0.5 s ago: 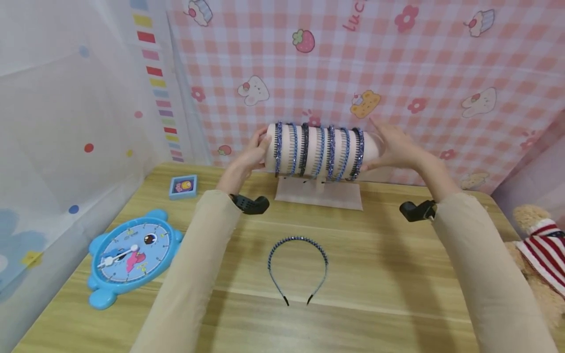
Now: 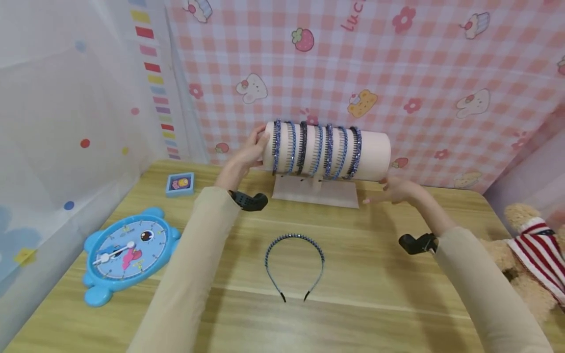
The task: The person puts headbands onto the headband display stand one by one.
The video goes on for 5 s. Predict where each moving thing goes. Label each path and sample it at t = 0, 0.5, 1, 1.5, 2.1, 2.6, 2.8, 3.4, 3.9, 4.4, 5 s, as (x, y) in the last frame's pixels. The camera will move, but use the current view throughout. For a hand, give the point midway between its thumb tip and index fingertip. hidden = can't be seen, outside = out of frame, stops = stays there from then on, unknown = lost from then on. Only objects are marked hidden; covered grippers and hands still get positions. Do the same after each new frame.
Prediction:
blue beaded headband: (295, 236) (295, 236) (294, 238) (324, 222) (384, 196) (401, 175) (404, 164) (392, 149) (386, 148) (386, 149) (373, 150)
right hand: (366, 187) (314, 230) (302, 237) (333, 225) (385, 200) (397, 178) (400, 169) (384, 155) (383, 149) (374, 147) (361, 149)

